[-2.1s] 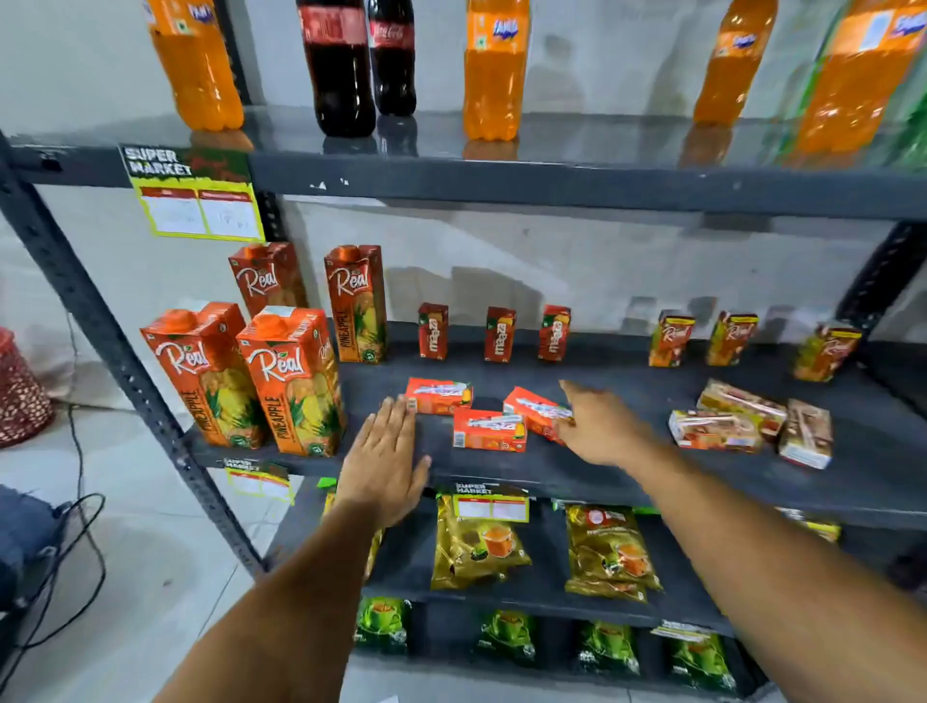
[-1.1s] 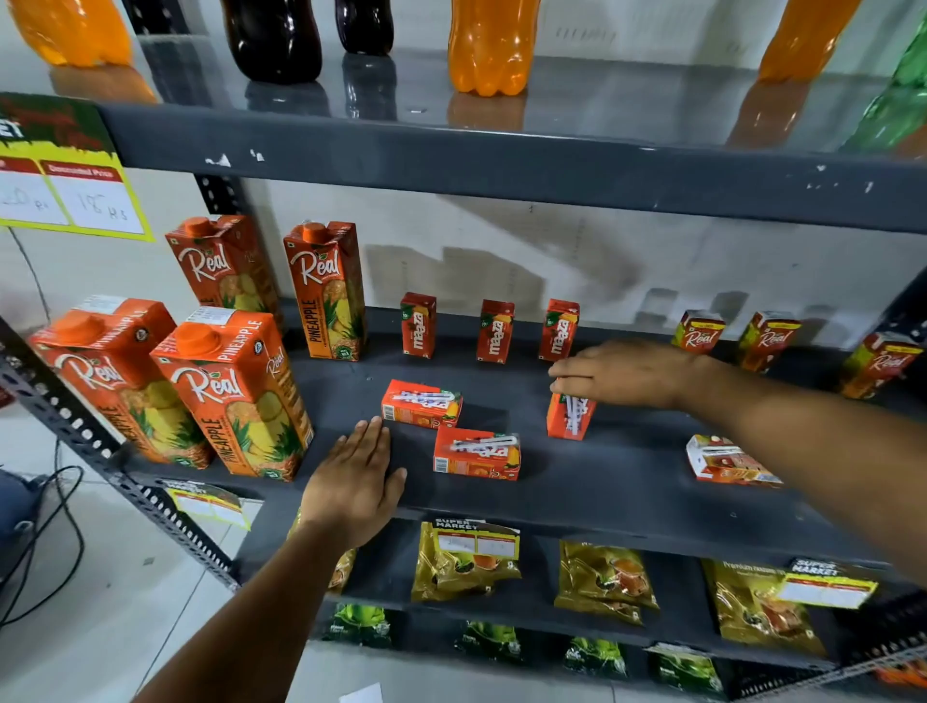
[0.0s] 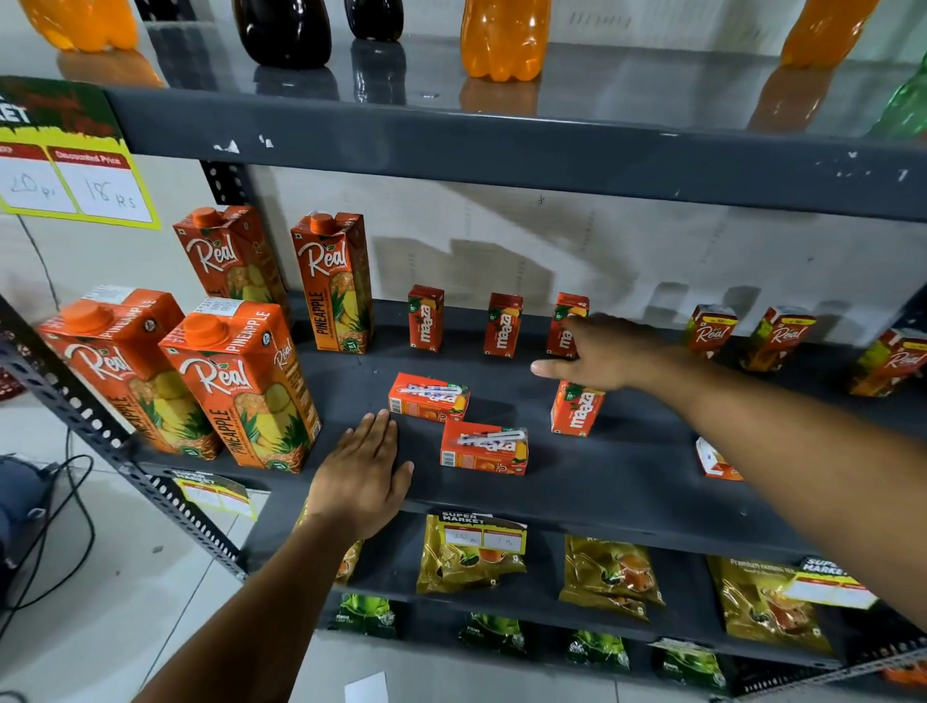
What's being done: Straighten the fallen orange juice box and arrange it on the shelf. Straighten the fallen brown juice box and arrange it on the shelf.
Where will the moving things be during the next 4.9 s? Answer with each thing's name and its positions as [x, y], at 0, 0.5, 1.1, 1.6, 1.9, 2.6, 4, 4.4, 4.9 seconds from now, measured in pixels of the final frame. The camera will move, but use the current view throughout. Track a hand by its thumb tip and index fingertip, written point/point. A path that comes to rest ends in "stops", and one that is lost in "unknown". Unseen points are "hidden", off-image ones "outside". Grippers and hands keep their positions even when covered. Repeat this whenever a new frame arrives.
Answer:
small orange Maaza juice box: [485, 448] [469, 446] [509, 405] [508, 398] stops
small brown Real juice box: [716, 461] [716, 461] [716, 461] [716, 461] [716, 461] [716, 461] [716, 461] [716, 461] [723, 408]
left hand: [408, 459]/[388, 419] [408, 460]/[388, 418] [408, 459]/[388, 418] [408, 459]/[388, 417] [411, 457]/[390, 411] [396, 453]/[374, 410] [496, 515]/[488, 464] [682, 496]/[656, 442] [685, 498]/[651, 446]
right hand: [526, 373]/[551, 337] [485, 475]/[488, 435] [531, 377]/[493, 378] [500, 381]/[522, 365] [471, 377]/[509, 362] [445, 385]/[428, 358] [578, 338]/[598, 315] [791, 457]/[766, 423] [715, 432]/[727, 398]

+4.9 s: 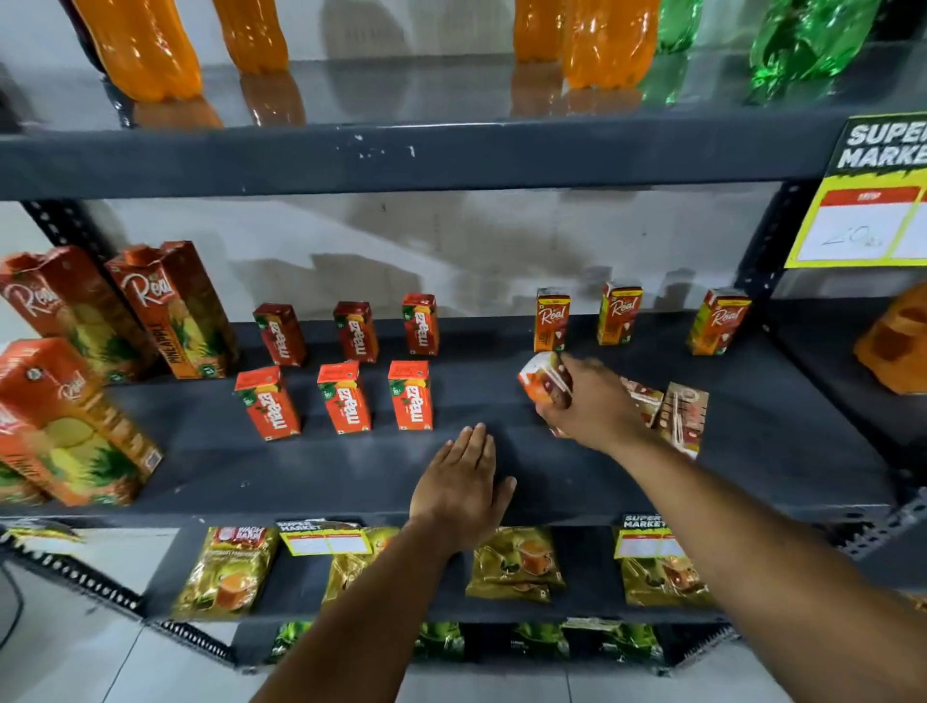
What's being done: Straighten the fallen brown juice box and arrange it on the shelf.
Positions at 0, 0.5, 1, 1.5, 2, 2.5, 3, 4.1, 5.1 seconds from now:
small brown Real juice box: [546, 384] [560, 397] stops
small brown Real juice box: [642, 400] [642, 400] [642, 400] [607, 397] [614, 362] [626, 388] [623, 384] stops
small brown Real juice box: [682, 419] [682, 419] [682, 419] [682, 419] [682, 419] [682, 419] [682, 419] [703, 393] [733, 402]
left hand: [510, 475]/[488, 429] [510, 474]/[488, 427] [511, 475]/[488, 427] [511, 476]/[489, 427] [511, 476]/[488, 428] [512, 476]/[489, 428] [512, 475]/[488, 430] [511, 477]/[487, 429] [526, 462]/[493, 417]
right hand: [538, 407]/[552, 374] [528, 384]/[587, 346] [577, 381]/[541, 370] [616, 422]/[621, 391] [636, 378]/[617, 344] [641, 363]/[601, 346] [594, 341]/[633, 335] [745, 374]/[683, 354] [726, 447]/[725, 382]

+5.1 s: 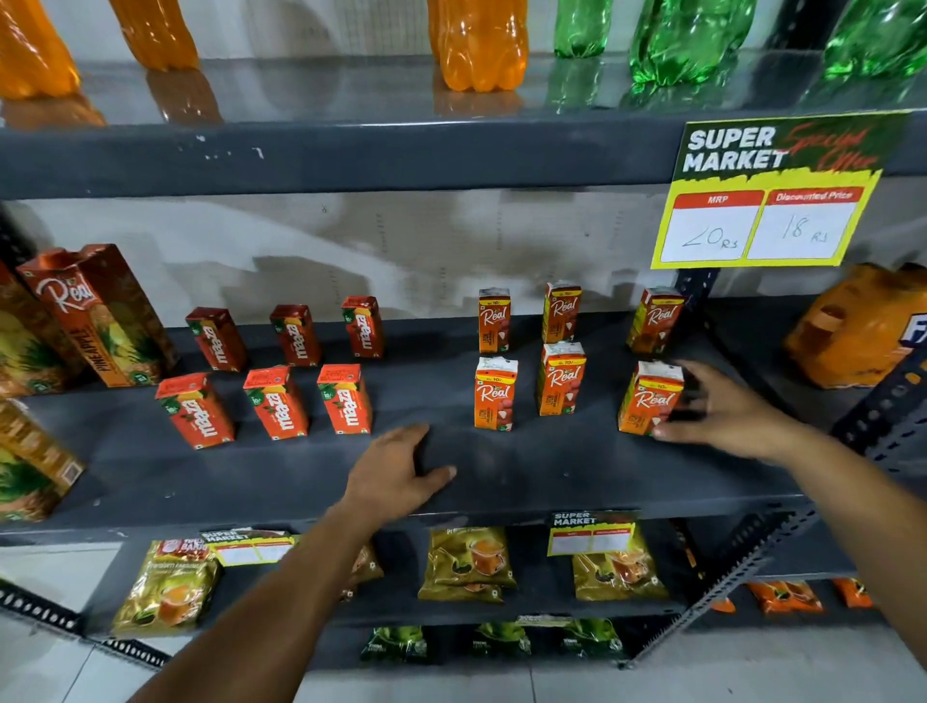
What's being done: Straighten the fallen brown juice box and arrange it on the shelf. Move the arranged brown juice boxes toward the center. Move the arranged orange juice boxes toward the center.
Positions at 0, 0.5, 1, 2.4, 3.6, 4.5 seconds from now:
small orange Maaza juice box: [345, 399] [345, 399] [345, 399] [345, 399] [349, 398] [306, 433]
small orange Maaza juice box: [277, 401] [277, 401] [277, 401] [277, 401] [277, 401] [263, 432]
small orange Maaza juice box: [194, 410] [194, 410] [194, 410] [194, 410] [203, 408] [238, 431]
small brown Real juice box: [495, 393] [510, 382] [521, 383] [551, 447] [565, 455] [565, 455]
small brown Real juice box: [561, 378] [561, 378] [561, 386] [598, 449] [624, 453] [624, 453]
small brown Real juice box: [650, 399] [628, 376] [598, 379] [647, 446] [662, 453] [662, 453]
left hand: [459, 463]/[431, 418] [525, 421]/[512, 388] [540, 422]/[530, 379] [583, 500]/[541, 431] [229, 439]/[204, 394] [244, 468]/[246, 419]
right hand: [650, 442]/[656, 379] [614, 419]/[617, 388] [573, 435]/[574, 382] [611, 505]/[609, 445] [331, 426]/[355, 374] [278, 482]/[289, 446]

